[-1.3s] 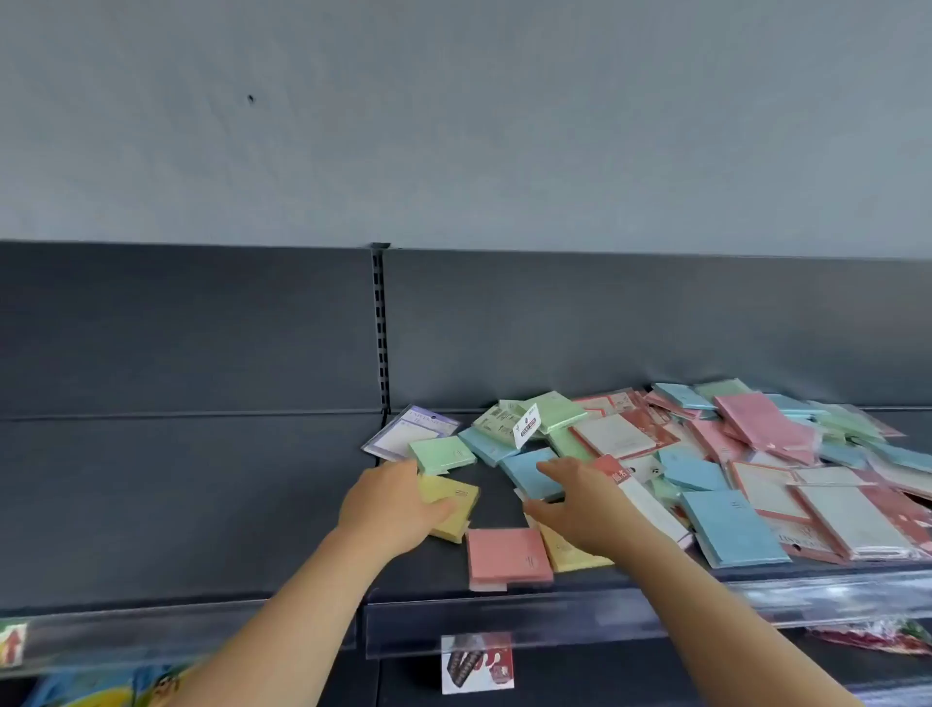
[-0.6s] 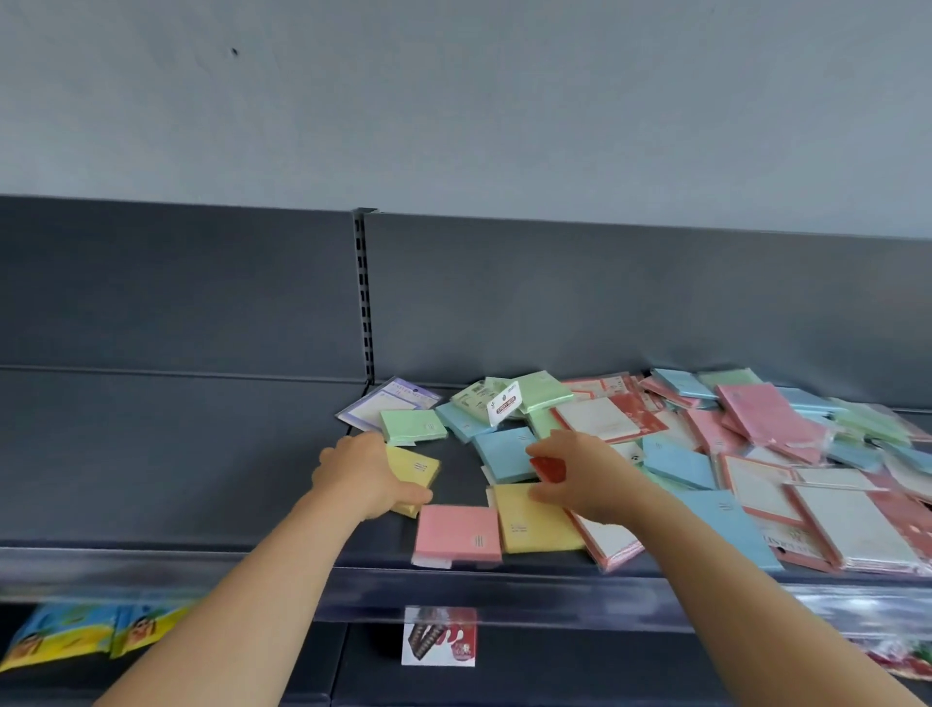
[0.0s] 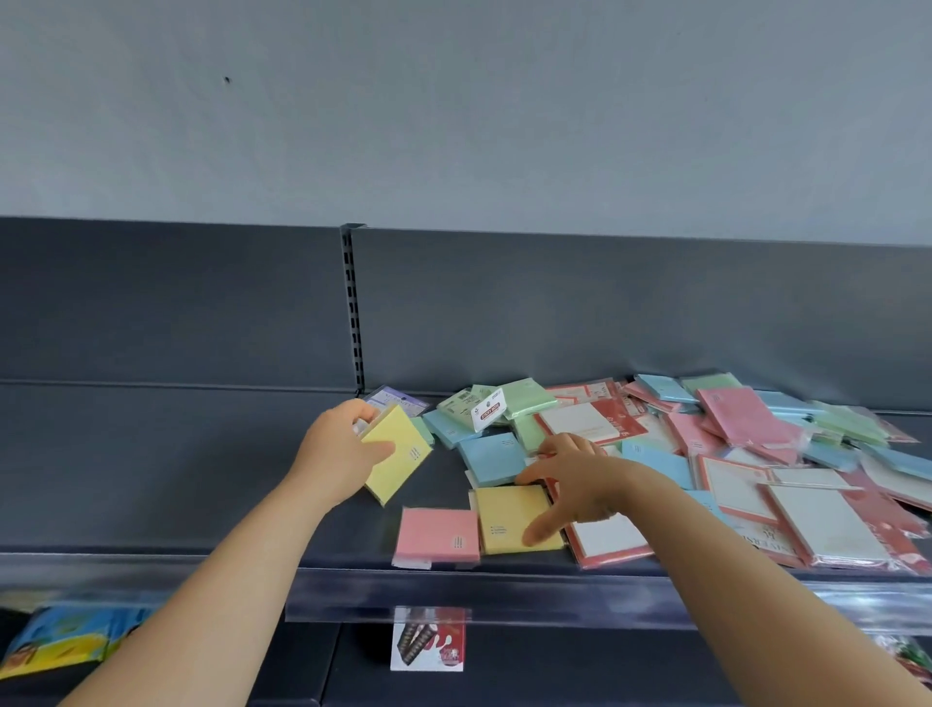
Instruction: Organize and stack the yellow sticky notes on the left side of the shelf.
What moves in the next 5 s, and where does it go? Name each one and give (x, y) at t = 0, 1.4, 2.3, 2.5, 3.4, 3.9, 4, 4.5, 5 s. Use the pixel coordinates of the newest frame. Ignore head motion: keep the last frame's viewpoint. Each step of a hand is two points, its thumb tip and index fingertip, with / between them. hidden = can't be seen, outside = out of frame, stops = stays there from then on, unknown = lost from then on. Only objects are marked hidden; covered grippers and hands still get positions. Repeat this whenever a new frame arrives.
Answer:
yellow sticky note pad: (396, 450) (237, 407) outside outside outside outside outside outside hidden
yellow sticky note pad: (517, 519) (333, 411) outside outside outside outside stops
left hand: (388, 442)/(381, 427) (279, 417)/(257, 391) outside outside outside outside outside outside outside
right hand: (519, 533)/(510, 472) (340, 417)/(349, 410) outside outside outside outside outside outside outside

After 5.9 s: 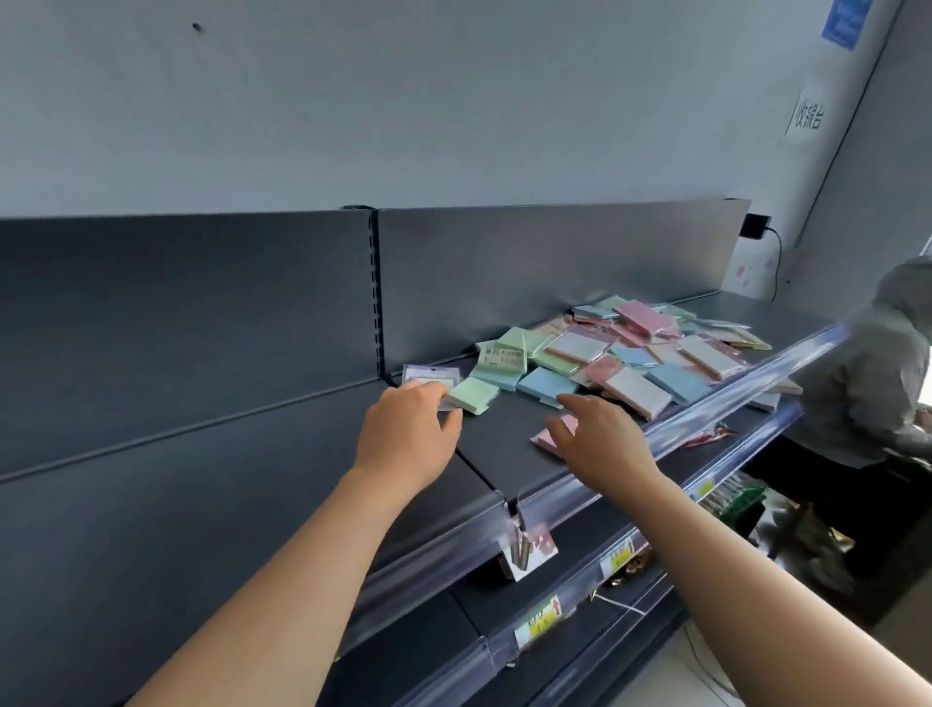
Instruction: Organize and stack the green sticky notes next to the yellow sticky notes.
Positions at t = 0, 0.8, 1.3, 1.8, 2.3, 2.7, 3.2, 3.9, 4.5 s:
green sticky note pad with header card: (553, 361) (553, 361) (553, 361) (551, 365) (527, 348) (498, 344) (455, 357) (220, 440) outside
green sticky note pad: (521, 341) (524, 340) (535, 321) (585, 336) (591, 330) (558, 328) (518, 342) (316, 404) outside
left hand: (455, 404)/(444, 398) (527, 368)/(485, 357) (496, 343)/(477, 333) (553, 359)/(546, 356) (535, 340)/(523, 329) (529, 329)/(506, 322) (504, 345)/(484, 336) (292, 443)/(253, 416) outside
right hand: (554, 414)/(561, 404) (542, 351)/(536, 335) (539, 340)/(547, 328) (587, 356)/(585, 328) (592, 347)/(592, 318) (565, 350)/(559, 320) (527, 347)/(516, 327) (330, 398)/(327, 377) outside

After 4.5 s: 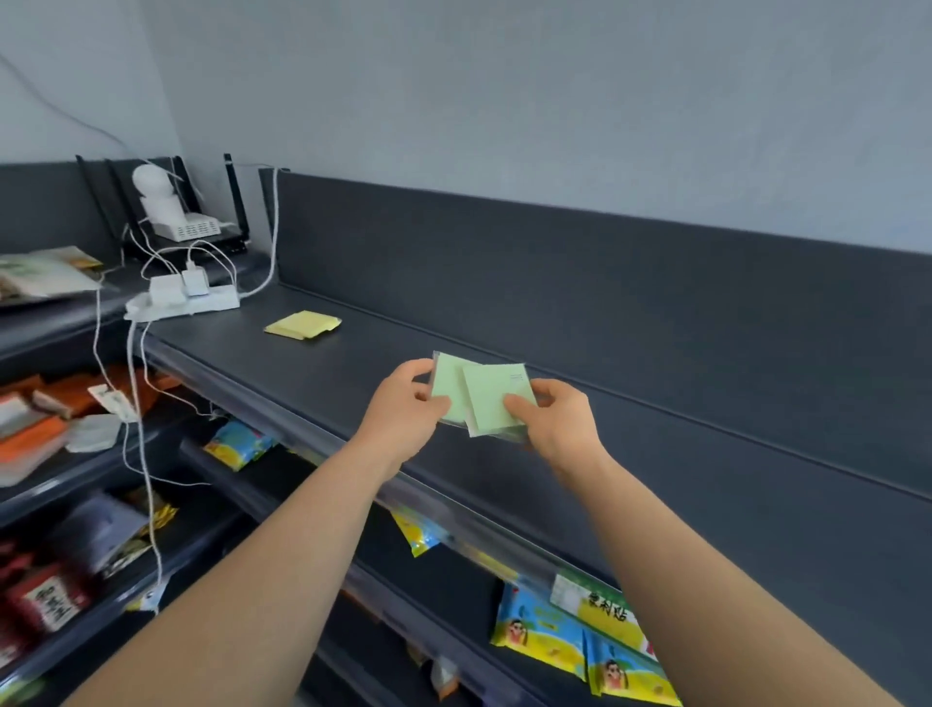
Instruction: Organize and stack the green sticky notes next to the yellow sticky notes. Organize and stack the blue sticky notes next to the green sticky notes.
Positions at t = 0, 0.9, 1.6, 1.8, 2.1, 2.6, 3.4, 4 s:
green sticky note pad with header card: (451, 388) (340, 336) (342, 340) stops
green sticky note pad: (498, 398) (368, 340) stops
left hand: (441, 398)/(437, 360) (334, 344)/(334, 343) (337, 322)/(347, 319) (355, 316)/(367, 305) (405, 338)/(418, 328) (601, 451)/(612, 438) outside outside
right hand: (508, 399)/(515, 388) (387, 343)/(393, 336) (378, 332)/(401, 325) (399, 335)/(418, 334) (448, 361)/(470, 364) (682, 511)/(727, 487) outside outside

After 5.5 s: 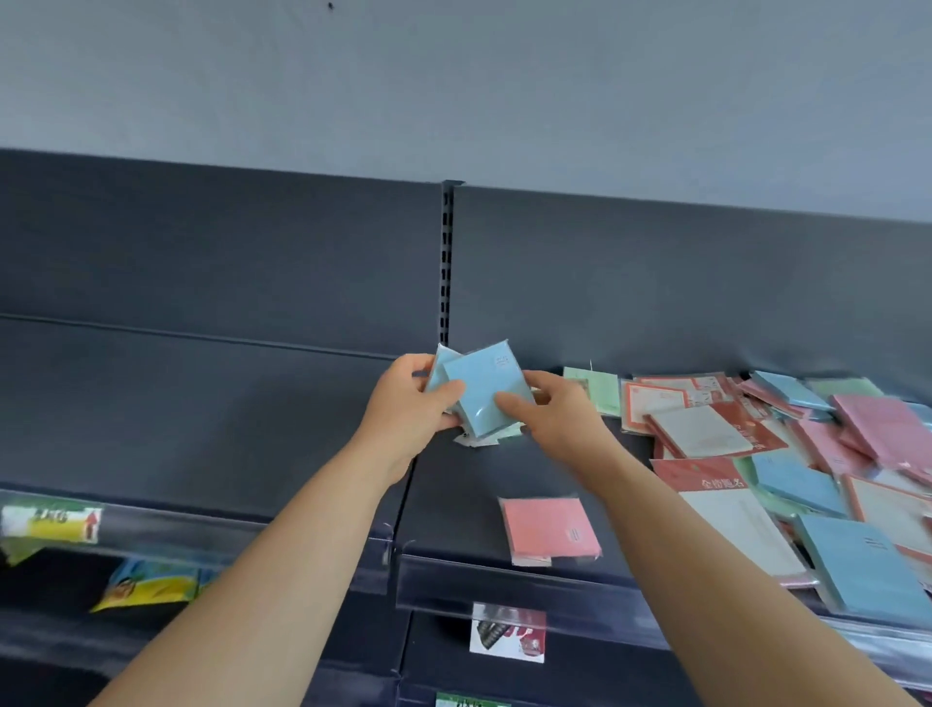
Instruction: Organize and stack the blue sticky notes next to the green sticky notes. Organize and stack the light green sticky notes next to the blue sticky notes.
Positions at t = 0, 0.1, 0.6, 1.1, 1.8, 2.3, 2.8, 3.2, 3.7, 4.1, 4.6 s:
blue sticky note pad: (443, 373) (404, 367) (71, 370) outside outside outside outside stops
blue sticky note pad: (489, 388) (450, 383) (119, 375) outside outside outside stops
small light green sticky note pad: (498, 434) (498, 434) (498, 434) (498, 434) (498, 434) (498, 434) (498, 434) (498, 434) (498, 434) (498, 434) (506, 417)
left hand: (455, 387)/(445, 366) (416, 380)/(404, 361) (70, 380)/(70, 356) outside outside outside outside (77, 379)/(117, 367) (337, 439)/(356, 427) (459, 408)/(448, 413) (506, 433)/(491, 409)
right hand: (501, 396)/(497, 382) (462, 391)/(459, 383) (152, 385)/(145, 363) outside outside/(8, 340) outside/(34, 337) (5, 352)/(50, 351) (138, 411)/(187, 401) (427, 502)/(467, 471) (559, 452)/(590, 425) (587, 423)/(580, 379)

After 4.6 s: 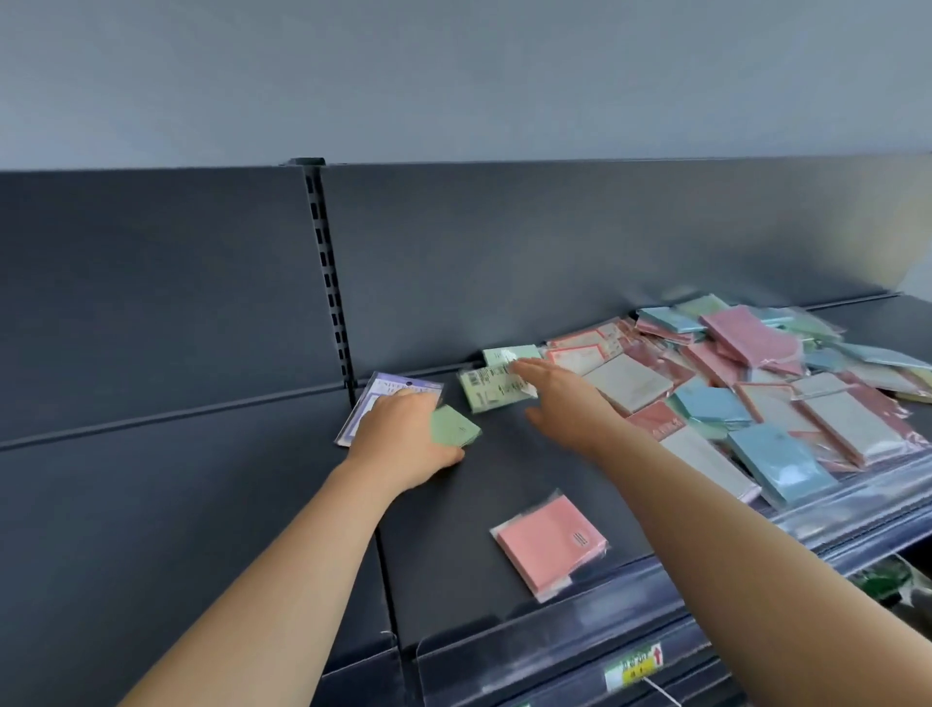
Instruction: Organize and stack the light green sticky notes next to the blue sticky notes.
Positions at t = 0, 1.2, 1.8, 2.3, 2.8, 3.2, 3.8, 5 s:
small light green sticky note pad: (453, 429) (450, 395) (121, 514) outside outside outside outside hidden
light green sticky note pack with barcode: (495, 385) (492, 405) (167, 521) outside outside outside outside hidden
left hand: (461, 448)/(435, 426) (465, 391)/(454, 384) (110, 545)/(118, 501) outside outside outside outside outside
right hand: (534, 408)/(511, 363) (498, 403)/(472, 395) (163, 533)/(160, 500) outside outside outside outside outside

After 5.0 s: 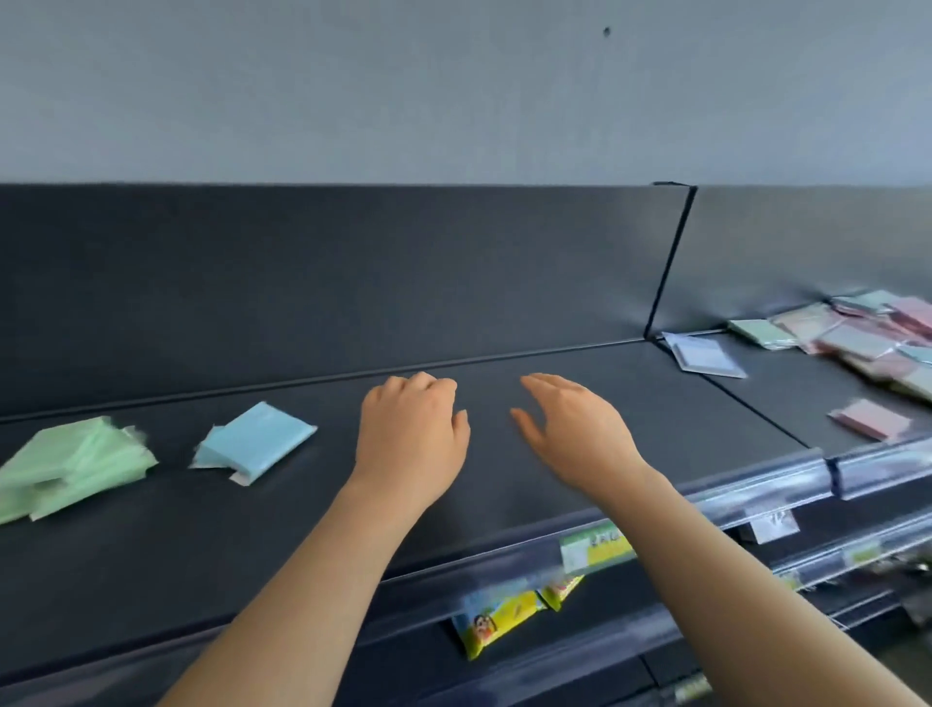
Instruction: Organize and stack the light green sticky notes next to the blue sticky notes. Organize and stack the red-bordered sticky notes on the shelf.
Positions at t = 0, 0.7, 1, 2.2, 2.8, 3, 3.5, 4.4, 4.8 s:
red-bordered University note pack: (805, 324) (805, 324) (805, 324) (810, 330) (814, 302) (862, 331) (891, 369) (802, 338) (755, 346)
dark red-bordered note pack: outside outside outside outside outside outside outside (861, 344) (812, 332)
left hand: (463, 399)/(452, 387) (784, 394)/(753, 389) (746, 358)/(719, 355) (825, 350)/(788, 313) (809, 300)/(797, 292) (851, 332)/(855, 325) (896, 382)/(886, 369) (807, 354)/(787, 328) (765, 362)/(734, 339)
right hand: (516, 404)/(528, 389) (870, 410)/(867, 407) (864, 376)/(860, 361) (859, 341)/(848, 320) (886, 339)/(870, 318) (927, 357)/(911, 344) outside/(919, 356) (859, 347)/(851, 340) (816, 336)/(799, 328)

